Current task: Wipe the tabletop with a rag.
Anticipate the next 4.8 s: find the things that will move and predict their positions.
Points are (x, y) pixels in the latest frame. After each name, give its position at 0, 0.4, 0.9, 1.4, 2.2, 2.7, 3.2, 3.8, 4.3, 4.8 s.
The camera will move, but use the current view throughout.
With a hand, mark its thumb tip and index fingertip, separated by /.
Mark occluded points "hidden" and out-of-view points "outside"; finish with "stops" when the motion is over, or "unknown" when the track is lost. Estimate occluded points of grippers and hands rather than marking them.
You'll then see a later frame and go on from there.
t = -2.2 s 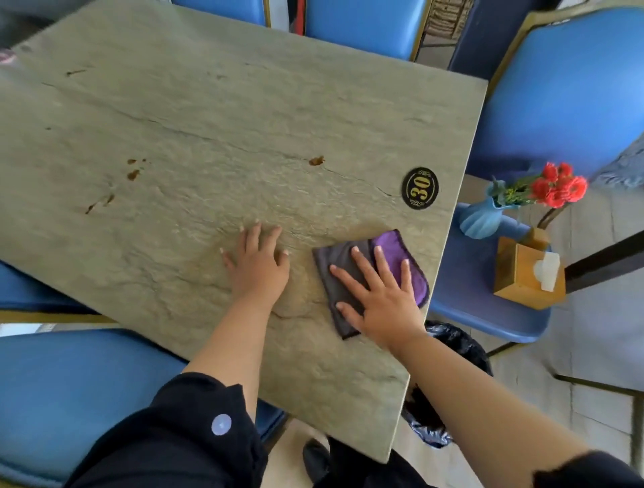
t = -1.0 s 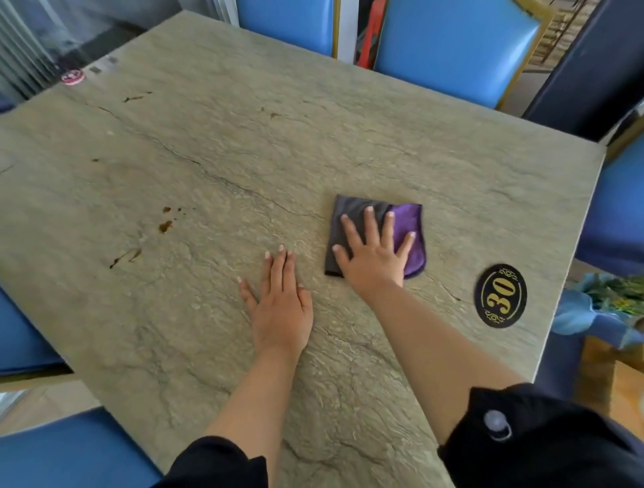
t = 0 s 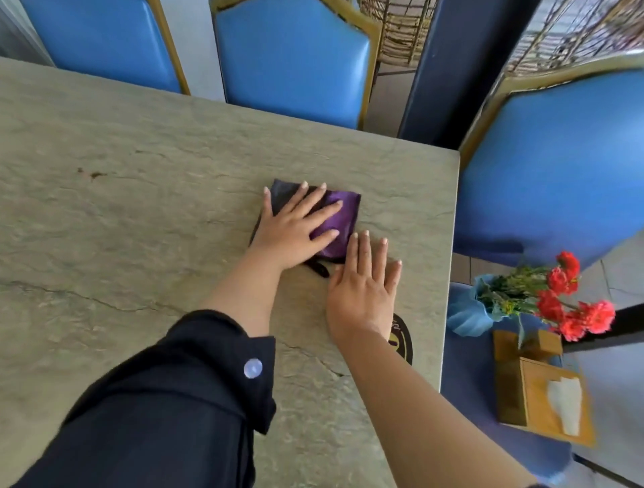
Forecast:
gray and purple rag: (306, 223) (251, 257) (125, 364) (30, 467) outside (45, 327) outside outside outside outside
left hand: (334, 231)/(338, 200) (286, 253)/(270, 221) (166, 364)/(151, 320) (73, 473)/(71, 411) outside (69, 341)/(80, 293) (12, 355)/(30, 305) outside outside outside
right hand: (347, 264)/(364, 231) (340, 266)/(358, 234) (231, 389)/(237, 339) outside/(169, 449) outside/(67, 440) (77, 457)/(99, 397) (69, 431)/(91, 369) outside outside outside

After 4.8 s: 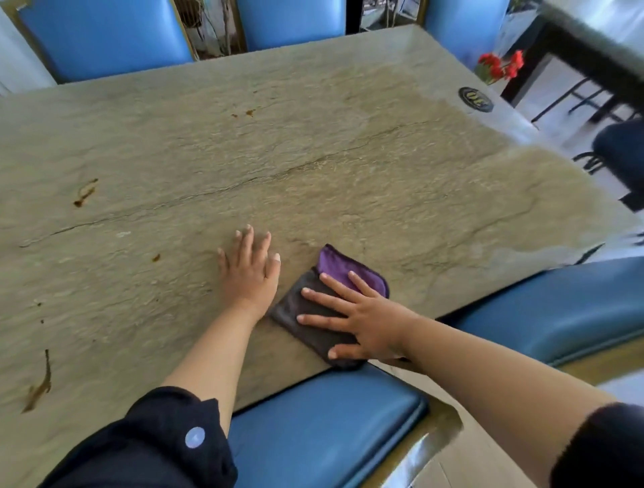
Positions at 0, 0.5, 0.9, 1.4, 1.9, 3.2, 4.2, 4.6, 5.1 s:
gray and purple rag: (330, 306) (301, 288) (336, 190) (302, 139) (310, 175) (209, 210) (225, 138) (269, 107) (240, 96)
left hand: (273, 253)/(265, 233) (255, 230)/(254, 220) (240, 206)/(236, 187) (227, 180)/(217, 164) (223, 196)/(216, 178) (152, 208)/(152, 186) (230, 137)/(228, 117) (279, 106)/(287, 92) (253, 93)/(254, 80)
right hand: (329, 349)/(302, 312) (278, 326)/(257, 289) (297, 185)/(316, 165) (269, 141)/(280, 124) (276, 177)/(288, 156) (167, 213)/(186, 186) (274, 152)/(280, 134) (272, 132)/(285, 116) (264, 126)/(280, 113)

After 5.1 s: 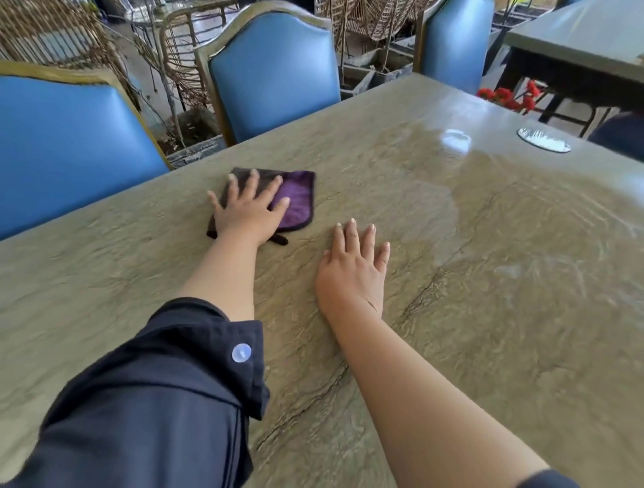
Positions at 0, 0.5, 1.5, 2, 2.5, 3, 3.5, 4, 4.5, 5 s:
gray and purple rag: (266, 203) (172, 257) (9, 405) (64, 443) (107, 447) outside outside (262, 468) outside outside
left hand: (287, 197)/(278, 178) (198, 246)/(178, 226) (42, 390)/(14, 358) (104, 438)/(84, 384) outside outside outside outside outside outside
right hand: (331, 246)/(344, 219) (322, 259)/(334, 232) (208, 382)/(197, 330) (214, 441)/(193, 381) (25, 482)/(53, 400) outside outside outside/(213, 408) outside/(324, 460) outside

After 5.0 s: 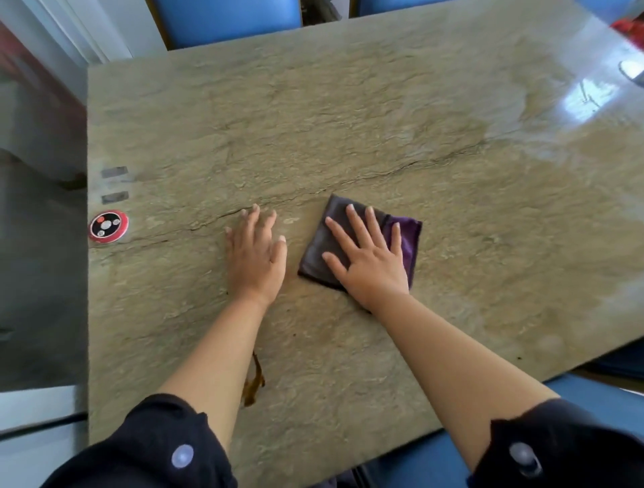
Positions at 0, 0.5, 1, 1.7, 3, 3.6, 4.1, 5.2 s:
gray and purple rag: (360, 249) (304, 280) (232, 295) (193, 396) (310, 381) (347, 341) (401, 273) (545, 296)
left hand: (279, 237)/(271, 210) (331, 272)/(316, 242) (260, 283)/(234, 251) (223, 383)/(198, 342) (343, 376)/(322, 330) (294, 321)/(271, 292) (299, 326)/(272, 300) (435, 284)/(412, 253)
right hand: (327, 253)/(332, 217) (366, 260)/(363, 233) (337, 260)/(348, 232) (300, 288)/(301, 256) (356, 288)/(332, 265) (344, 333)/(331, 303) (374, 284)/(363, 245) (520, 316)/(494, 268)

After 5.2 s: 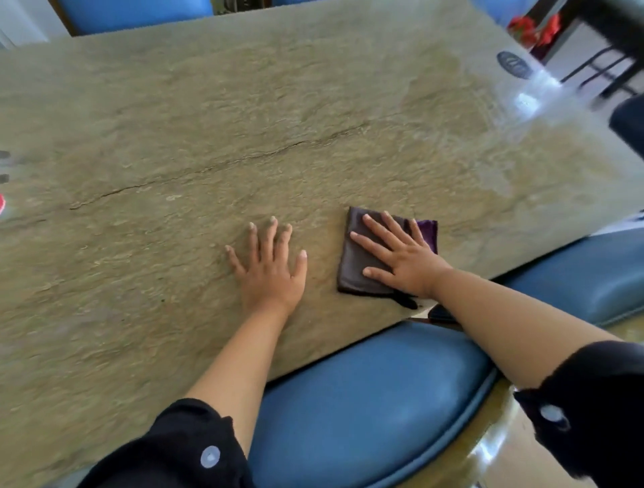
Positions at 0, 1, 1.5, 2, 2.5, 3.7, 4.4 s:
gray and purple rag: (387, 254) (403, 279) (436, 256) (462, 216) (479, 257) (521, 143) (538, 128)
left hand: (298, 250)/(284, 224) (347, 224)/(339, 210) (375, 209)/(355, 194) (465, 223)/(457, 186) (483, 279)/(496, 243) (534, 154)/(520, 126) (554, 134)/(535, 110)
right hand: (363, 271)/(353, 233) (409, 320)/(372, 277) (434, 289)/(402, 240) (482, 202)/(485, 159) (523, 195)/(499, 168) (563, 136)/(545, 114) (561, 113)/(543, 101)

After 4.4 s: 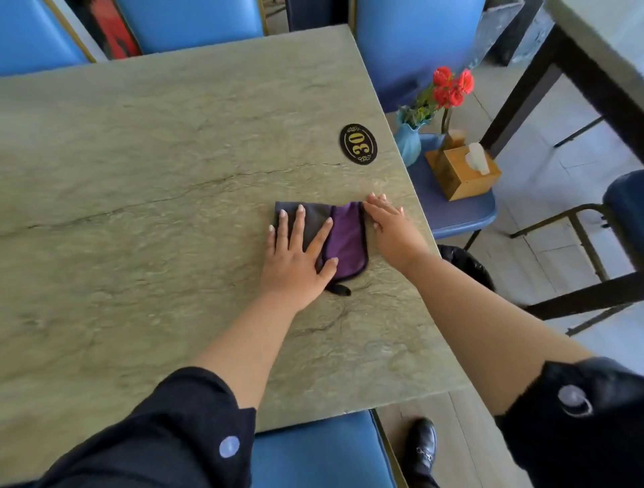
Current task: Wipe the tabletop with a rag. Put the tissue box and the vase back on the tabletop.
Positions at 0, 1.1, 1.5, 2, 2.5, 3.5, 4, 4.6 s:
gray and purple rag: (320, 244) (412, 302) (463, 338) (482, 319) (503, 254) (429, 203) (418, 194) (411, 194)
left hand: (335, 257)/(328, 217) (468, 318)/(415, 270) (511, 352)/(461, 299) (487, 306)/(469, 273) (486, 229)/(453, 203) (415, 201)/(414, 182) (407, 178)/(400, 168) (469, 164)/(444, 162)
right hand: (379, 221)/(366, 200) (479, 284)/(457, 267) (483, 296)/(477, 306) (495, 276)/(493, 273) (518, 222)/(520, 210) (450, 181)/(431, 170) (443, 168)/(429, 156) (485, 152)/(483, 147)

